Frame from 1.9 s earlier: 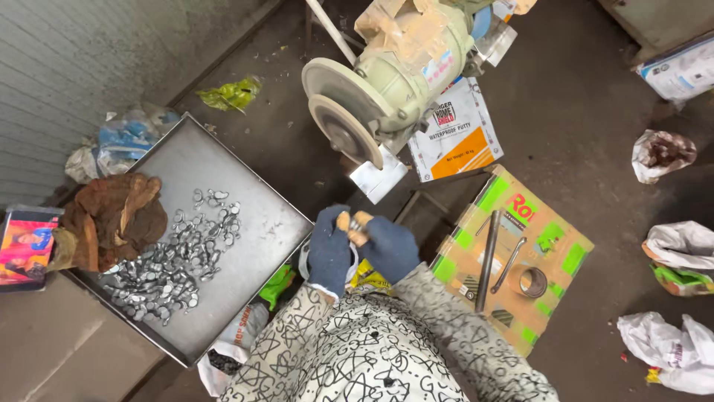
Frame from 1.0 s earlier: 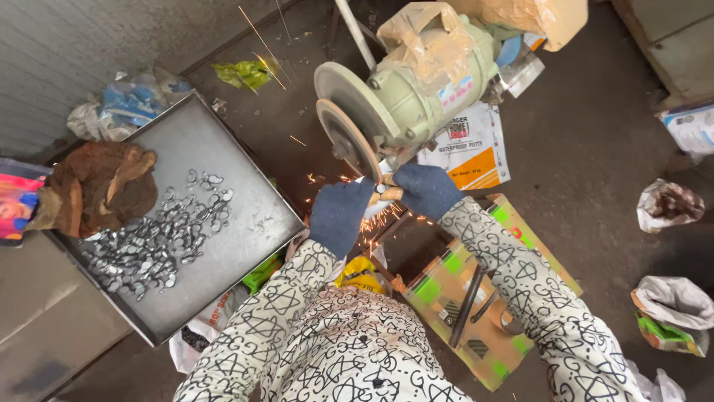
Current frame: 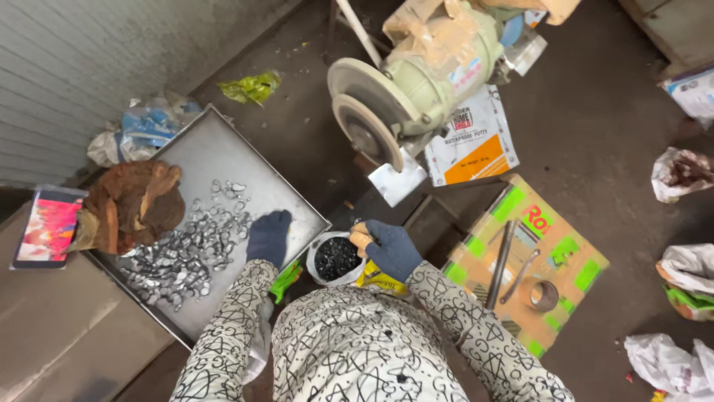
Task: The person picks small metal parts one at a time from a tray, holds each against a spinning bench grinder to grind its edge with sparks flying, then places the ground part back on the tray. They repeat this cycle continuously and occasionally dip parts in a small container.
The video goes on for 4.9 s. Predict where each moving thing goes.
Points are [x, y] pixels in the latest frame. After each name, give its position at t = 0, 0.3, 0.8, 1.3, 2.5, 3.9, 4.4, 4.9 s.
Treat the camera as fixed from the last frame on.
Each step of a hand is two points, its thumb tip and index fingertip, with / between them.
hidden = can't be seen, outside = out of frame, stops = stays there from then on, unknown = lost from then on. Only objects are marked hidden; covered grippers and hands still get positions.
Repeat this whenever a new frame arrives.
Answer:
small metal part: hidden hidden [387, 186] [400, 176] hidden hidden hidden hidden
small metal part: hidden hidden hidden hidden hidden hidden [358, 221] [402, 177]
left hand: [289, 219]/[294, 208] [381, 218]/[396, 202] [374, 198]/[370, 180] [387, 183]/[382, 175] [370, 224]/[369, 189] [267, 189]/[257, 183] [351, 209]/[351, 198] [382, 181]/[380, 175]
right hand: [355, 237]/[353, 235] [387, 222]/[390, 205] [391, 198]/[400, 183] [399, 188]/[407, 178] [367, 236]/[374, 208] [373, 250]/[372, 245] [354, 239]/[362, 221] [401, 186]/[411, 175]

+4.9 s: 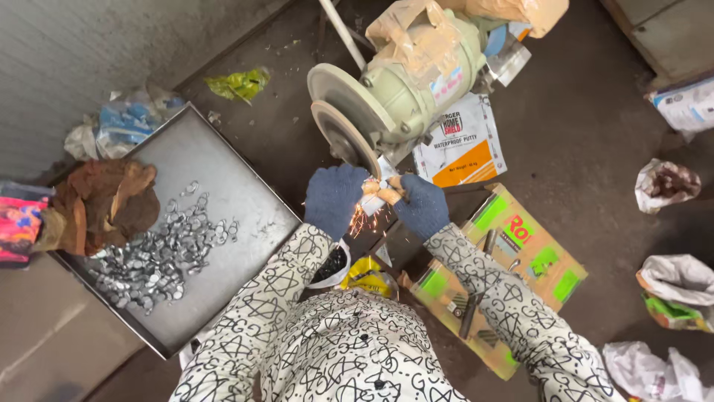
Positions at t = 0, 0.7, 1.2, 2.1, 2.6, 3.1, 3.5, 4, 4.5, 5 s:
small metal part: hidden hidden [308, 213] [382, 184] [380, 182] hidden hidden hidden hidden hidden
small metal part: hidden hidden hidden hidden hidden hidden [371, 202] [382, 185] [378, 181] hidden
left hand: [363, 187]/[360, 182] [347, 217]/[335, 202] [298, 211]/[308, 199] [365, 190]/[362, 180] [375, 198]/[372, 189] [249, 190]/[234, 176] [360, 205]/[360, 184] [362, 191]/[360, 182] [374, 199]/[372, 187] [235, 232]/[227, 220]
right hand: [381, 194]/[392, 183] [391, 226]/[379, 233] [336, 251]/[343, 234] [383, 195]/[387, 183] [393, 187]/[394, 173] [338, 254]/[333, 252] [372, 212]/[381, 198] [379, 196]/[386, 184] [389, 188]/[391, 174] [338, 264]/[346, 253]

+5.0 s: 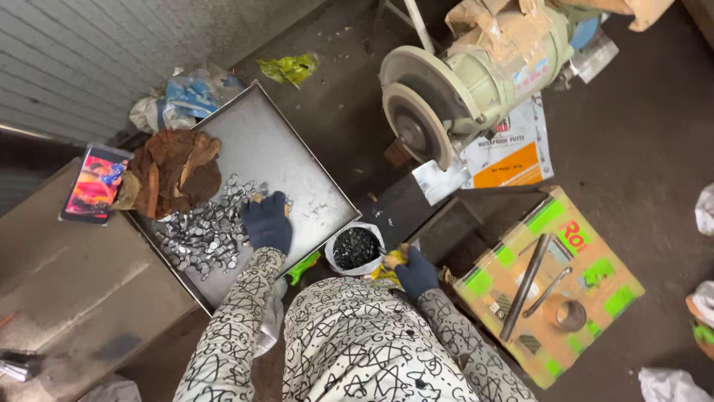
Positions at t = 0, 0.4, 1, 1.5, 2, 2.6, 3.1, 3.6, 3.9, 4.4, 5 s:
small metal part: hidden [410, 210] [444, 174] [440, 172] hidden hidden hidden hidden hidden hidden hidden
small metal part: hidden hidden hidden hidden hidden hidden hidden hidden hidden [394, 229] [442, 179]
left hand: [288, 210]/[282, 198] [388, 227]/[405, 207] [427, 178]/[420, 171] [428, 186]/[431, 174] [286, 190]/[281, 164] [419, 198]/[432, 173] [420, 182]/[417, 170] [438, 216]/[434, 200] [320, 212]/[309, 190] [385, 229]/[393, 212] [425, 184]/[423, 174]
right hand: [384, 252]/[391, 243] [406, 232]/[407, 214] [441, 185]/[450, 178] [454, 175]/[451, 164] [438, 248]/[403, 240] [434, 202]/[447, 197] [441, 187]/[448, 177] [459, 187]/[457, 177] [405, 246]/[396, 248] [395, 252]/[398, 236] [443, 190]/[452, 178]

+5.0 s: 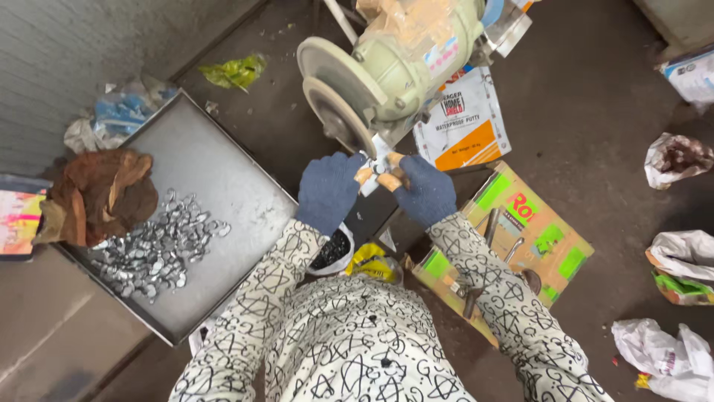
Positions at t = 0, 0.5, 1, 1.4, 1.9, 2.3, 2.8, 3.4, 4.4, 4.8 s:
small metal part: hidden hidden hidden hidden hidden [335, 223] [379, 165] [379, 165] hidden hidden
left hand: [363, 176]/[360, 166] [363, 174]/[360, 161] [372, 192]/[370, 183] [246, 238]/[245, 222] [246, 230]/[255, 199] [330, 227]/[333, 202] [366, 174]/[359, 160] [365, 179]/[363, 167] [333, 210]/[328, 194] [360, 173]/[359, 159]
right hand: [379, 180]/[388, 166] [380, 178]/[384, 166] [396, 174]/[396, 165] [399, 236]/[353, 235] [394, 243]/[341, 238] [348, 233]/[350, 220] [375, 175]/[386, 161] [390, 168]/[389, 157] [328, 225]/[336, 212] [380, 176]/[389, 165]

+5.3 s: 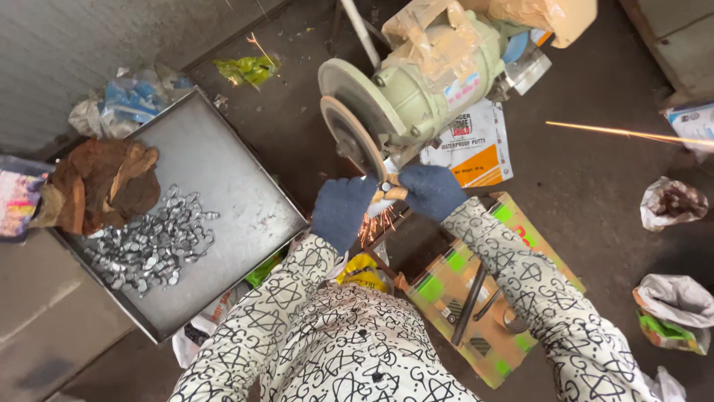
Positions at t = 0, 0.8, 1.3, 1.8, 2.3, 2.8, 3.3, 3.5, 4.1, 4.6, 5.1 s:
left hand: [366, 197]/[370, 184] [233, 218]/[234, 208] [365, 198]/[369, 182] [367, 198]/[368, 186] [368, 243]/[357, 215] [294, 228]/[302, 207] [364, 195]/[368, 183] [368, 192]/[362, 185] [367, 196]/[372, 179] [224, 178]/[208, 165] [354, 220]/[368, 192]
right hand: [393, 193]/[402, 184] [329, 260]/[339, 245] [380, 201]/[393, 188] [394, 193]/[401, 184] [389, 227]/[378, 233] [317, 261]/[320, 240] [384, 203]/[394, 190] [382, 200]/[393, 189] [393, 192]/[389, 178] [363, 257]/[350, 259] [365, 230]/[369, 214]

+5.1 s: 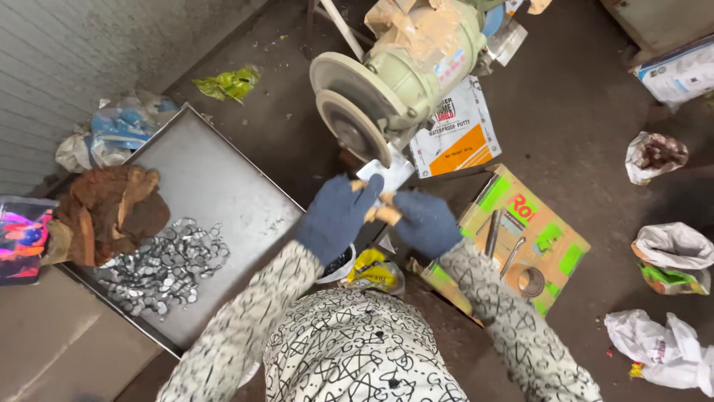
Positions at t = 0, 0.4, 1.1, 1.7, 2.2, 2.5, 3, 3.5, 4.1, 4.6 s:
crumpled brown rag: [113, 212] [113, 212] [113, 212] [113, 212] [113, 212] [113, 212] [113, 212] [147, 191] [112, 226] [112, 226]
pile of small metal parts: [163, 266] [163, 266] [163, 266] [163, 266] [190, 258] [214, 246] [236, 239] [233, 236] stops
small metal part: [377, 202] [384, 177] [390, 172] hidden hidden hidden hidden hidden hidden hidden
handful of shiny metal parts: hidden hidden hidden [420, 224] [387, 272] [362, 268] [373, 284] [400, 271] [380, 273] [416, 273]
left hand: [364, 208]/[374, 179] [366, 188]/[369, 167] [373, 178]/[368, 172] [392, 210]/[380, 176] [155, 242]/[99, 252] [213, 235]/[165, 228] [214, 257]/[157, 257] [165, 182]/[120, 169] [111, 264]/[51, 271] [263, 252]/[196, 262]
right hand: [377, 217]/[377, 200] [390, 189]/[396, 174] [390, 180]/[398, 169] [416, 191]/[414, 204] [380, 234]/[370, 243] [358, 232]/[350, 242] [377, 242]/[365, 249] [405, 236]/[393, 241] [381, 239]/[372, 246] [419, 238]/[409, 244]

